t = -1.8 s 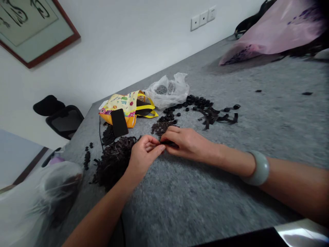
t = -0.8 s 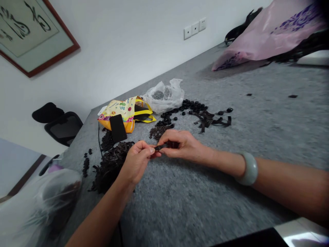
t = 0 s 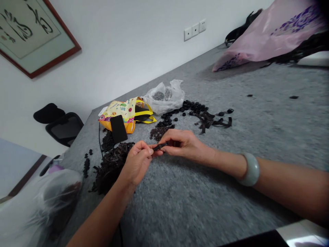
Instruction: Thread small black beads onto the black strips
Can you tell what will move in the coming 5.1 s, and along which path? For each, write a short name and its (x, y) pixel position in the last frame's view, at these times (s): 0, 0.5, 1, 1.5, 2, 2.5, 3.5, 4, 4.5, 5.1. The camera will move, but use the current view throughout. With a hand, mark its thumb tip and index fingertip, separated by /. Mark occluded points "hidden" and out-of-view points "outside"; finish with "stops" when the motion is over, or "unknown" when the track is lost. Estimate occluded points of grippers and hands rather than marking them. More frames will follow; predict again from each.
short black strip: (160, 146) (159, 146) (158, 146) (154, 146) (159, 146) (159, 147) (159, 147) (157, 146) (157, 147) (143, 144)
left hand: (155, 149)/(148, 153) (157, 147)/(156, 148) (157, 147)/(156, 151) (150, 142)/(150, 145) (158, 149)/(156, 147) (159, 150)/(158, 149) (156, 151)/(156, 151) (157, 148)/(156, 151) (158, 150)/(157, 152) (148, 146)/(143, 146)
right hand: (163, 148)/(160, 146) (160, 151)/(159, 148) (159, 148)/(157, 147) (159, 147)/(160, 147) (160, 147)/(161, 147) (159, 149)/(161, 148) (161, 148)/(162, 150) (160, 148)/(159, 148) (160, 148)/(160, 150) (178, 139)/(175, 141)

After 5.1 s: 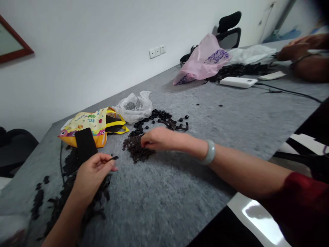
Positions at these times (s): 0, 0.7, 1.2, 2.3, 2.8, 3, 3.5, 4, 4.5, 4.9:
short black strip: hidden (168, 137) (163, 135) (135, 159) (135, 160) (135, 160) (133, 159) stops
left hand: (118, 159)/(113, 160) (125, 165)/(129, 163) (130, 163)/(133, 165) (130, 164)/(131, 160) (132, 165)/(133, 163) (131, 165)/(133, 162) (131, 162)/(128, 161) (132, 162)/(130, 161) (127, 158)/(129, 157) (131, 160)/(130, 164)
right hand: (148, 147)/(145, 150) (170, 135)/(168, 138) (163, 136)/(165, 137) (137, 160)/(138, 159) (138, 161)/(138, 161) (139, 162)/(138, 161) (135, 159)/(137, 159) (136, 159)/(136, 161) (131, 159)/(133, 158) (133, 163)/(131, 161)

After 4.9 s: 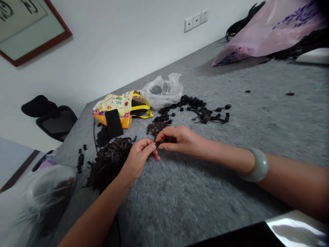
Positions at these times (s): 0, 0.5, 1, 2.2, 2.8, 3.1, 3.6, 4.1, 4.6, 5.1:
short black strip: (158, 143) (156, 142) (154, 138) (155, 144) (154, 145) (154, 147) (160, 146) (159, 146) (161, 146) (163, 144)
left hand: (158, 144)/(156, 148) (153, 142)/(152, 146) (152, 139)/(150, 137) (155, 146)/(150, 147) (155, 148)/(150, 146) (153, 150)/(150, 145) (157, 146)/(152, 143) (156, 146)/(154, 141) (158, 147)/(157, 142) (157, 145)/(155, 143)
right hand: (160, 147)/(158, 145) (162, 143)/(160, 142) (156, 138)/(159, 143) (155, 146)/(154, 146) (154, 146)/(155, 147) (154, 147)/(154, 148) (159, 150)/(157, 148) (159, 151)/(156, 148) (161, 151)/(156, 147) (161, 148)/(156, 146)

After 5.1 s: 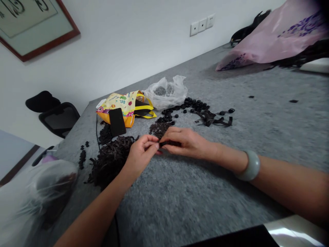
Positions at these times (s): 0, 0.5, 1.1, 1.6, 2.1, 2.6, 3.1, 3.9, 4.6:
short black strip: (167, 143) (166, 142) (166, 141) (164, 140) (160, 140) (161, 141) (160, 142) stops
left hand: (160, 144)/(158, 142) (157, 144)/(157, 147) (159, 144)/(154, 146) (157, 145)/(151, 147) (156, 136)/(156, 139) (160, 141)/(156, 147) (159, 142)/(157, 147) (156, 142)/(157, 142) (158, 141)/(156, 140)
right hand: (164, 147)/(160, 146) (165, 147)/(160, 145) (163, 146)/(160, 143) (163, 144)/(159, 141) (162, 145)/(159, 140) (164, 145)/(159, 142) (160, 143)/(160, 144) (160, 138)/(161, 140) (158, 143)/(160, 139)

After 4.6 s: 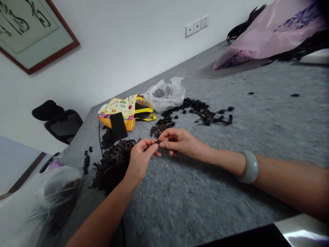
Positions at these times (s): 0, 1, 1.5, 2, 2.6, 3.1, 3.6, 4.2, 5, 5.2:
short black strip: hidden hidden hidden hidden hidden hidden (201, 123) (191, 124) (168, 145) (166, 147)
left hand: (158, 144)/(157, 142) (159, 144)/(157, 145) (158, 146)/(157, 149) (158, 143)/(157, 145) (160, 146)/(157, 142) (156, 145)/(153, 145) (119, 148)/(120, 148) (158, 152)/(162, 147) (161, 149)/(157, 151) (161, 149)/(160, 146)
right hand: (158, 145)/(160, 142) (161, 145)/(166, 147) (162, 147)/(167, 149) (159, 147)/(161, 146) (159, 144)/(161, 145) (161, 144)/(161, 144) (209, 121)/(203, 123) (193, 125)/(193, 126) (171, 149)/(168, 144) (169, 151)/(168, 147)

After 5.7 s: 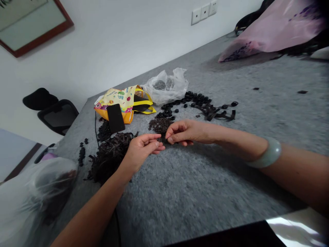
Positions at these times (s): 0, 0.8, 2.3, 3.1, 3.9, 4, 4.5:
short black strip: (164, 139) (164, 139) (165, 141) (164, 141) (160, 143) (160, 142) (157, 136)
left hand: (161, 142)/(161, 136) (161, 141)/(160, 139) (163, 145)/(163, 142) (165, 143)/(161, 142) (161, 140)/(157, 141) (161, 139)/(157, 139) (154, 139)/(154, 133)
right hand: (168, 144)/(169, 142) (169, 143)/(170, 143) (168, 144)/(170, 144) (163, 145)/(166, 143) (162, 146)/(162, 142) (162, 145)/(162, 142) (162, 140)/(162, 137)

